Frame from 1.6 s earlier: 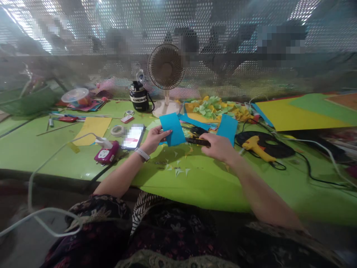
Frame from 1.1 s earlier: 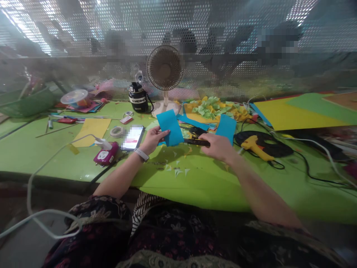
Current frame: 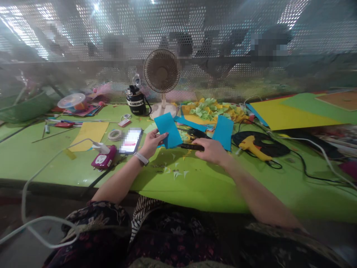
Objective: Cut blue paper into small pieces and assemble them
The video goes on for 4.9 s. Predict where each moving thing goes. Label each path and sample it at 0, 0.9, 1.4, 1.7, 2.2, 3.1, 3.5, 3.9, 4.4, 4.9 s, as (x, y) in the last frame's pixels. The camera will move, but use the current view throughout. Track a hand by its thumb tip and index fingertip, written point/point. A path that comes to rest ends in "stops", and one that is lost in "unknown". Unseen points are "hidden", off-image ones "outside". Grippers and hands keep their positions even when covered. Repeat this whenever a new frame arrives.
blue paper sheet: (168, 131) (170, 132) (178, 141) (181, 132) (172, 143) (171, 140) (179, 139) stops
black and yellow utility knife: (194, 147) (183, 161) (182, 158) stops
left hand: (169, 133)/(166, 131) (170, 135)/(167, 133) (178, 142)/(175, 140) (164, 126)/(164, 128) (166, 126)/(168, 135) (173, 135)/(173, 134) (171, 132)/(177, 135) (179, 143)/(179, 142) stops
right hand: (198, 151)/(191, 145) (193, 163)/(185, 160) (183, 147)/(190, 153) (185, 142)/(193, 148) (176, 146)/(186, 149) (180, 148)/(173, 146) (182, 142)/(187, 148) stops

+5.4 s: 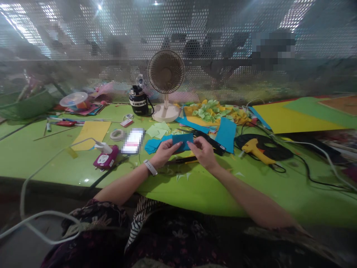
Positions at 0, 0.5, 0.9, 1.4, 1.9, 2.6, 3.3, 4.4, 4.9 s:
blue paper sheet: (182, 141) (185, 145) (182, 142) (185, 136) (184, 137) (182, 136) (171, 133) (165, 128) (167, 130)
black and yellow utility knife: (184, 160) (184, 160) (184, 160) (184, 160) (184, 160) (184, 160) (185, 159) (194, 133) (193, 135)
left hand: (183, 143)/(184, 142) (188, 154)/(187, 151) (186, 152)/(184, 147) (181, 146)/(177, 138) (180, 144)/(177, 136) (179, 143)/(174, 135) (171, 133)/(169, 133) (164, 129)/(163, 128) (167, 131)/(166, 131)
right hand: (187, 142)/(193, 145) (191, 140)/(193, 143) (186, 142)/(193, 147) (187, 142)/(193, 149) (186, 146)/(191, 150) (190, 147)/(191, 149) (185, 162)/(186, 158) (198, 139)/(194, 130) (198, 140)/(191, 131)

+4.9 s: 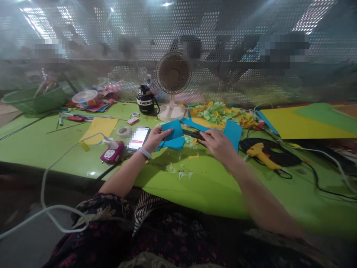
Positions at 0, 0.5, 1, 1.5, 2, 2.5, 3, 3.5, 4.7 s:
blue paper sheet: (172, 130) (174, 133) (175, 133) (175, 134) (173, 135) (175, 141) stops
black and yellow utility knife: (197, 136) (196, 140) (195, 143) (194, 145) (182, 159) (188, 162) stops
blue paper sheet: (233, 134) (233, 134) (233, 134) (233, 134) (233, 134) (233, 134) (234, 134) hidden (184, 145)
left hand: (172, 130)/(171, 131) (174, 133)/(171, 132) (175, 133)/(172, 132) (177, 134)/(174, 134) (176, 133)/(171, 133) (173, 140)/(172, 128) (174, 138)/(174, 130) (174, 138)/(175, 131) (181, 137)/(180, 136)
right hand: (203, 141)/(196, 132) (201, 143)/(194, 137) (197, 145)/(192, 140) (195, 147)/(190, 142) (186, 160)/(182, 157) (212, 141)/(206, 138) (219, 141)/(227, 141) unknown

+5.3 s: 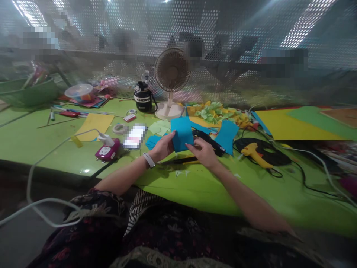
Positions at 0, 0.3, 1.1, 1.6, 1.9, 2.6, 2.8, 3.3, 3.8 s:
blue paper sheet: (182, 134) (181, 133) (181, 133) (183, 134) (187, 136) (186, 134) (185, 136) (185, 139) (192, 138)
left hand: (176, 131)/(181, 132) (178, 132)/(182, 132) (184, 142)/(183, 133) (185, 143)/(183, 134) (187, 149)/(186, 140) (187, 150)/(184, 142) (186, 148)/(183, 141) (186, 150)/(183, 143) (180, 145)/(177, 133)
right hand: (185, 144)/(192, 149) (185, 144)/(195, 151) (187, 142)/(195, 151) (191, 139)/(196, 142) (191, 139)/(196, 143) (187, 142)/(194, 149) (183, 146)/(192, 152) (183, 147)/(192, 152) (190, 143)/(196, 148)

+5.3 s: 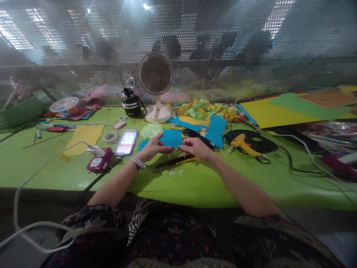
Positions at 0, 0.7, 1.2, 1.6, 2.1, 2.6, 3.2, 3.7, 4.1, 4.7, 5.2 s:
black and yellow utility knife: (178, 160) (178, 160) (178, 160) (178, 160) (178, 160) (178, 156) (186, 133) (184, 142) (183, 144) stops
blue paper sheet: (172, 138) (170, 142) (168, 136) (168, 137) (166, 136) (160, 132) stops
left hand: (172, 148)/(169, 137) (170, 143)/(169, 136) (169, 140)/(168, 133) (171, 142)/(171, 136) (168, 139)/(168, 135) (159, 130)/(159, 131) (162, 132)/(163, 133) (160, 130)/(161, 131) stops
right hand: (176, 148)/(184, 150) (174, 151)/(180, 153) (175, 153)/(180, 155) (176, 153)/(181, 154) (178, 156)/(181, 153) (187, 159)/(182, 154) (193, 141)/(189, 133) (190, 147)/(185, 140) (189, 149)/(182, 142) stops

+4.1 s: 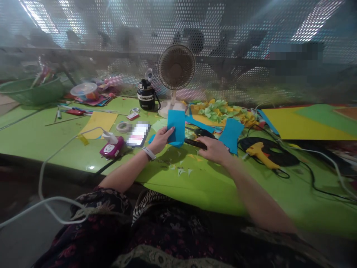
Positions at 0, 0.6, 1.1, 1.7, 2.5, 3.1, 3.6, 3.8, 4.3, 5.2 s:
black and yellow utility knife: (196, 144) (198, 143) (197, 144) (195, 145) (196, 147) (194, 148) (191, 156) (190, 158) (192, 155) (192, 155)
blue paper sheet: (176, 127) (174, 126) (174, 126) (175, 127) (178, 128) (178, 129) (176, 127) (176, 128) (179, 137) (174, 128)
right hand: (200, 149)/(194, 141) (202, 148)/(196, 140) (200, 149)/(193, 141) (198, 150)/(192, 142) (194, 151)/(189, 144) (193, 152)/(189, 144) (193, 159)/(186, 155) (189, 156)/(188, 154) (185, 146)/(191, 151) (185, 134)/(181, 126)

